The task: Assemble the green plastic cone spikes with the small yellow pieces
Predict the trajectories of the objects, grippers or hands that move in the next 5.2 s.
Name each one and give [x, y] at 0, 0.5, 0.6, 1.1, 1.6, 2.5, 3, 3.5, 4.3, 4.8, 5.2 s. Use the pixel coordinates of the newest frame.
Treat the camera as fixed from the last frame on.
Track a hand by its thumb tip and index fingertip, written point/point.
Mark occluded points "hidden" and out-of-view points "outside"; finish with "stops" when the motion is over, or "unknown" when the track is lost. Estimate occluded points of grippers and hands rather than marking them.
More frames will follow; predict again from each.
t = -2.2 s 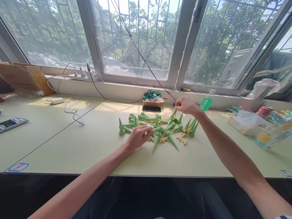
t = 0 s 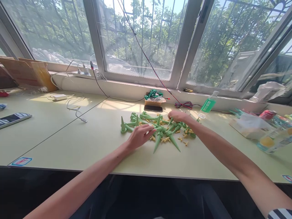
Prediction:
right hand: [176, 119]/[170, 120] [171, 119]/[171, 116] [172, 120]/[171, 117] [173, 119]/[169, 117] [172, 120]/[171, 117] [176, 121]/[171, 117] [174, 115]/[170, 114] [176, 114]/[173, 114] [176, 114]/[172, 113] [173, 121]/[168, 116] [173, 120]/[171, 117]

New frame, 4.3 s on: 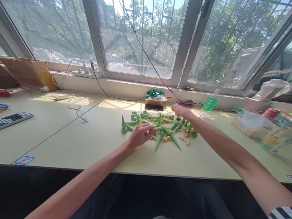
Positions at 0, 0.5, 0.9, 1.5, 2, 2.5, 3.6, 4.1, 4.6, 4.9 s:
green plastic cone spike: hidden hidden hidden hidden hidden [147, 137] [147, 137] [145, 140] [150, 141] [151, 142]
green plastic cone spike: [159, 128] [159, 128] [159, 128] [159, 128] [159, 128] [159, 121] [152, 118] [152, 128] stops
left hand: [155, 130]/[155, 131] [155, 130]/[155, 131] [155, 130]/[155, 131] [155, 130]/[155, 130] [154, 128]/[154, 128] [160, 115]/[152, 123] [152, 120]/[151, 123] [156, 131]/[154, 131] [158, 131]/[155, 130] [160, 133]/[156, 131]
right hand: [178, 113]/[173, 112] [174, 120]/[169, 115] [174, 119]/[173, 116] [172, 120]/[174, 121] [169, 116]/[170, 120] [160, 127]/[159, 123] [165, 126]/[169, 129] [166, 130]/[170, 133] stops

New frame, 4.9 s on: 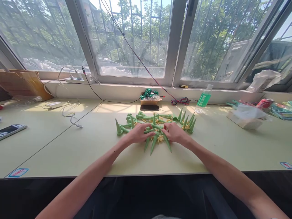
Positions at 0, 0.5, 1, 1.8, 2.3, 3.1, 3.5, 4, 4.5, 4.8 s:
green plastic cone spike: [154, 142] [152, 143] [157, 143] [154, 148] [149, 149] [156, 139] [159, 134] [166, 105] [164, 110] [163, 110]
green plastic cone spike: [167, 142] [163, 141] [161, 141] [158, 146] hidden hidden hidden [168, 103] [168, 110] [168, 110]
green plastic cone spike: [147, 143] [149, 145] [154, 144] [152, 143] hidden hidden hidden [166, 106] [166, 111] [165, 111]
green plastic cone spike: [150, 130] [151, 131] [152, 130] [152, 130] [152, 130] [152, 130] [148, 122] [156, 134] stops
left hand: [156, 133]/[152, 132] [158, 135]/[152, 133] [158, 133]/[154, 133] [157, 136]/[154, 139] [157, 135]/[151, 139] [158, 134]/[149, 138] [153, 122]/[152, 129] [159, 135]/[152, 139] stops
right hand: [162, 130]/[164, 133] [163, 133]/[159, 131] [163, 140]/[156, 129] [162, 140]/[160, 140] [158, 141]/[155, 143] [153, 144]/[156, 149] [160, 135]/[163, 138] [164, 102]/[166, 102] [163, 107]/[166, 105] [163, 108]/[165, 106]

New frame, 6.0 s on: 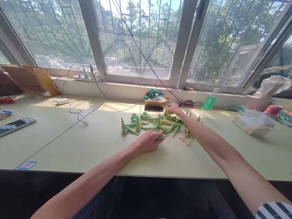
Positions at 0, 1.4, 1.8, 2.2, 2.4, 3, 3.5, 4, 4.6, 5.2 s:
green plastic cone spike: [162, 137] [162, 137] [161, 137] [162, 137] [162, 137] [162, 137] [162, 138] [162, 138] [162, 138] [158, 130]
left hand: [164, 138]/[158, 142] [164, 139]/[158, 143] [164, 139]/[158, 143] [164, 139]/[158, 143] [164, 139]/[158, 143] [164, 139]/[158, 143] [164, 139]/[158, 143] [165, 139]/[159, 143] [165, 140]/[159, 143] [163, 130]/[156, 135]
right hand: [165, 111]/[167, 110] [164, 110]/[171, 110] [163, 107]/[173, 102] [167, 104]/[169, 103] [167, 104]/[170, 103] [165, 105]/[165, 106] [159, 113]/[157, 114] [158, 117]/[154, 116] [155, 117]/[152, 119] [162, 109]/[161, 109]

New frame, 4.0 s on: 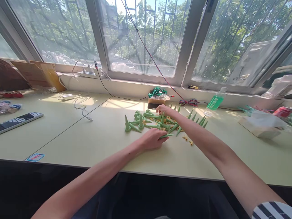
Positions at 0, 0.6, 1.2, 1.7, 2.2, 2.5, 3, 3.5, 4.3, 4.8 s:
green plastic cone spike: [165, 136] [165, 136] [162, 128] [159, 124] [159, 131] [160, 132] [160, 132] [161, 133] [160, 128] [159, 128]
small yellow plastic piece: hidden hidden [167, 107] [169, 121] [168, 124] [168, 124] [168, 123] [169, 121] [164, 124] [164, 124]
left hand: [168, 138]/[162, 141] [168, 138]/[162, 141] [167, 128]/[159, 133] [162, 124]/[155, 131] [163, 127]/[155, 133] [164, 127]/[160, 131] [164, 127]/[161, 131] [166, 129]/[162, 132] [162, 120]/[156, 128] [161, 119]/[157, 127]
right hand: [161, 115]/[157, 114] [159, 115]/[155, 117] [166, 107]/[165, 107] [170, 122]/[168, 124] [170, 126]/[169, 127] [170, 125]/[168, 125] [169, 125]/[168, 123] [171, 122]/[169, 120] [165, 125]/[163, 125] [166, 124]/[164, 124]

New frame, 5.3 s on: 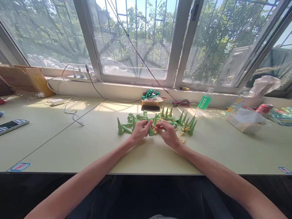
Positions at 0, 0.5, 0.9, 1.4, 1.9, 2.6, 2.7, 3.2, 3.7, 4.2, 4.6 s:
green plastic cone spike: [151, 130] [150, 130] [150, 131] [150, 132] [150, 132] [151, 131] [151, 131] [151, 131] [154, 126] [154, 125] [152, 124]
left hand: [154, 121]/[152, 129] [153, 120]/[151, 128] [153, 121]/[150, 129] [154, 123]/[150, 131] [155, 124]/[150, 132] [156, 126]/[152, 131] [156, 126]/[153, 131] [157, 127]/[154, 131] [157, 129]/[158, 126] [157, 130]/[158, 129] [156, 128]/[155, 126]
right hand: [156, 128]/[155, 128] [155, 129]/[153, 127] [154, 130]/[152, 128] [155, 132]/[153, 132] [155, 132]/[154, 135] [155, 130]/[159, 138] [156, 130]/[159, 137] [156, 128]/[158, 137] [159, 124]/[162, 133] [159, 124]/[161, 133] [156, 127]/[156, 127]

